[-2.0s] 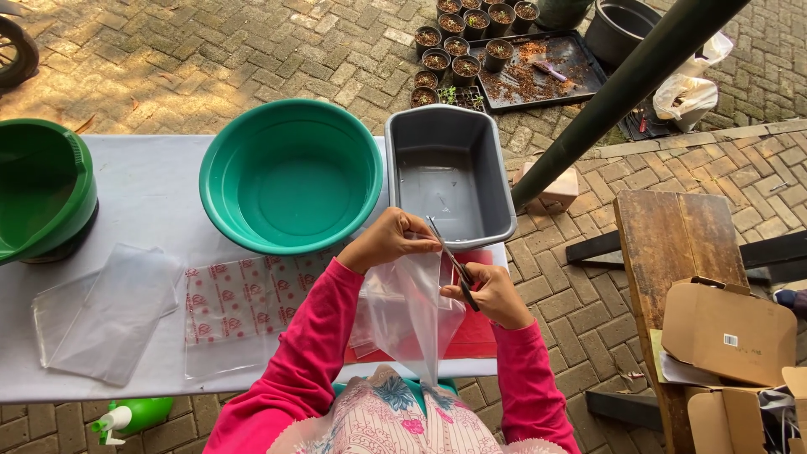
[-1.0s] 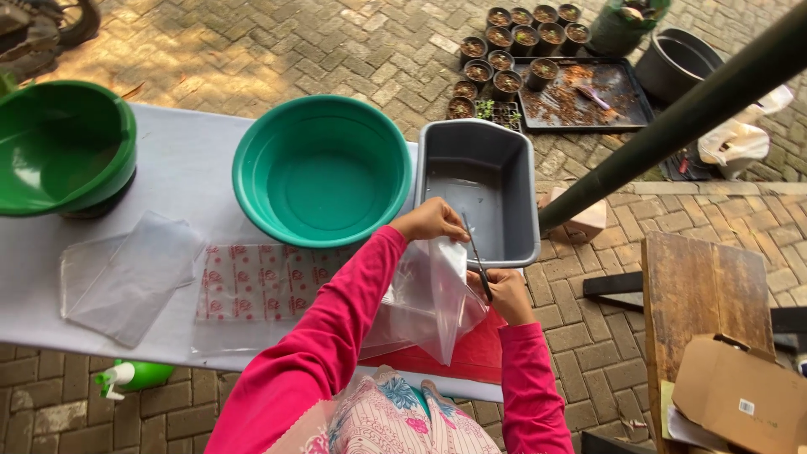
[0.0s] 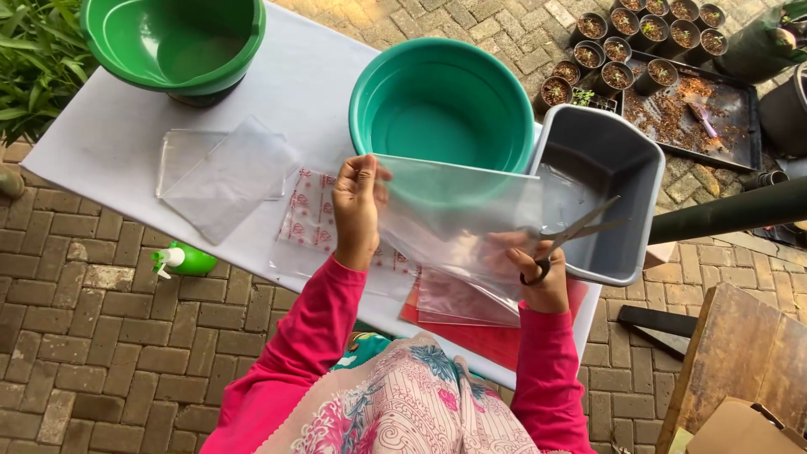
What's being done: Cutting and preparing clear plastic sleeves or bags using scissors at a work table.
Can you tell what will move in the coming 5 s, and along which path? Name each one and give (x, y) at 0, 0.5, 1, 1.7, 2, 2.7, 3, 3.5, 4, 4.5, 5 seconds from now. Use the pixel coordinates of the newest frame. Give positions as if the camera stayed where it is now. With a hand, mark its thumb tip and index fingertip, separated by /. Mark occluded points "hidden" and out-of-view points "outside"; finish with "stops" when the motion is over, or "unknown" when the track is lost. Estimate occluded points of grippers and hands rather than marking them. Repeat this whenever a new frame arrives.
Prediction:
black-handled scissors: (564, 236) (535, 215) (438, 233) (428, 244) (407, 257) (451, 246) (479, 248) (535, 268) (591, 327) (575, 308) (562, 304)
clear plastic bag: (456, 224) (411, 240) (360, 230) (331, 219) (316, 214) (285, 198) (268, 183) (258, 175) (272, 191) stops
clear plastic bag: (464, 300) (464, 300) (464, 300) (464, 300) (464, 300) (464, 300) (464, 300) (464, 300) (464, 300) (518, 284) (527, 282)
left hand: (368, 160)/(375, 166) (363, 228)/(383, 222) (358, 231)/(379, 228) (327, 225)/(350, 222) (324, 222)/(345, 214) (273, 191)/(291, 173) (259, 208)/(266, 204) (225, 214)/(238, 196) (340, 215)/(351, 204) (466, 262)/(458, 262) (446, 268)/(451, 263)
right hand: (511, 250)/(509, 242) (489, 232)/(486, 229) (412, 250)/(410, 236) (403, 244)/(406, 232) (373, 251)/(378, 234) (406, 247)/(408, 229) (437, 247)/(440, 239) (499, 258)/(504, 255) (571, 311)/(573, 315) (548, 308)/(559, 310) (539, 304)/(546, 299)

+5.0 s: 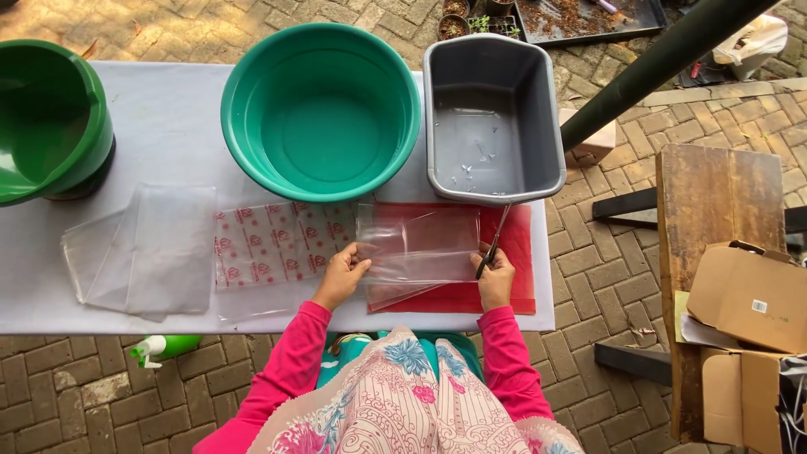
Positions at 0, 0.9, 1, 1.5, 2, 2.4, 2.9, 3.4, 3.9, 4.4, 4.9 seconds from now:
black-handled scissors: (494, 243) (466, 229) (461, 232) (490, 240) (548, 216) (506, 215) (489, 225) (472, 228) (484, 219) (498, 229) (512, 218)
clear plastic bag: (419, 250) (398, 323) (393, 329) (387, 323) (375, 289) (364, 299) (355, 329) (353, 343) (389, 324) (425, 285) (460, 269)
left hand: (369, 260)/(373, 252) (389, 269)/(389, 277) (385, 268)/(387, 275) (352, 252)/(363, 252) (313, 236)/(327, 229) (326, 223)/(295, 183) (404, 244)/(408, 240) (405, 243)/(406, 240) (426, 231)/(429, 227) (461, 207)/(463, 211) (486, 198)/(487, 201)
right hand: (474, 253)/(480, 245) (433, 254)/(434, 231) (430, 254)/(431, 245) (462, 251)/(464, 246) (499, 227)/(489, 227) (458, 228)/(453, 229) (441, 232)/(432, 229) (429, 240)/(425, 237) (451, 234)/(450, 229) (485, 261)/(501, 252) (503, 247)/(513, 242)

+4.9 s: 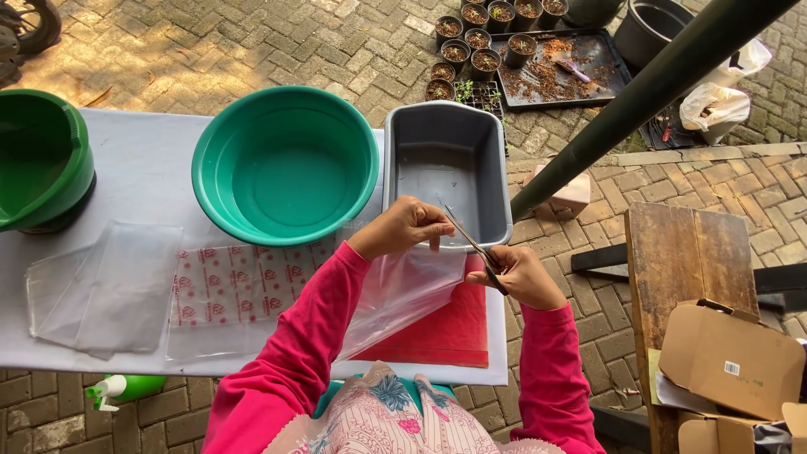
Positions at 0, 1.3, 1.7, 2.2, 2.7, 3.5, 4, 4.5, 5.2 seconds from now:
black-handled scissors: (479, 250) (496, 221) (522, 227) (521, 255) (452, 243) (439, 231) (442, 236) (464, 247) (476, 243)
clear plastic bag: (401, 290) (411, 282) (415, 285) (414, 256) (400, 291) (388, 292) (406, 304) (421, 282) (430, 278)
left hand: (451, 231)/(454, 233) (455, 228)/(455, 233) (418, 257)/(400, 254) (360, 220)/(372, 219) (388, 259)/(394, 261) (388, 243)/(393, 241) (404, 242)/(409, 241) (426, 240)/(432, 240) (439, 233)/(443, 234)
right hand: (469, 277)/(481, 274) (476, 235)/(472, 244) (487, 248)/(486, 252) (493, 253)/(491, 256) (431, 254)/(432, 230) (415, 246)/(413, 240) (428, 254)/(437, 253) (463, 277)/(495, 271) (474, 269)/(501, 269)

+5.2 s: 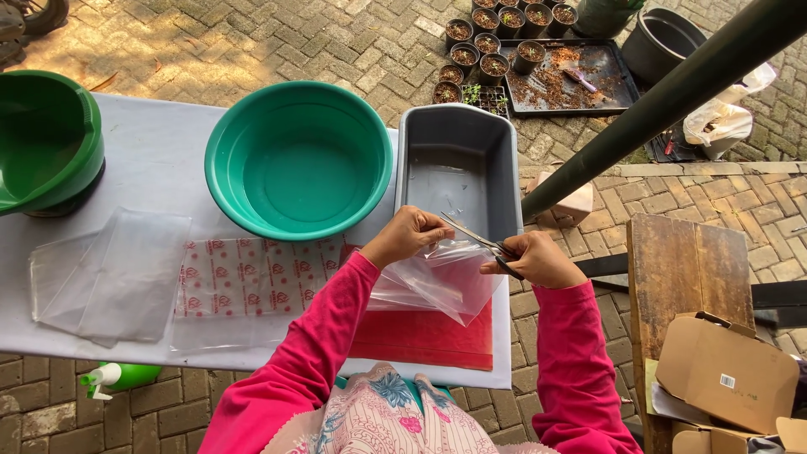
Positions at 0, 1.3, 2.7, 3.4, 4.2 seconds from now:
black-handled scissors: (487, 245) (513, 248) (549, 294) (559, 297) (501, 258)
clear plastic bag: (439, 277) (401, 233) (392, 277) (409, 280) (405, 276)
left hand: (450, 233)/(454, 234) (330, 180)/(341, 176) (322, 252)/(289, 191) (337, 261)/(346, 256) (441, 255)/(436, 249)
right hand: (483, 271)/(511, 272) (482, 277)/(459, 264) (495, 280)/(489, 279) (508, 271)/(506, 269) (470, 256)/(471, 254)

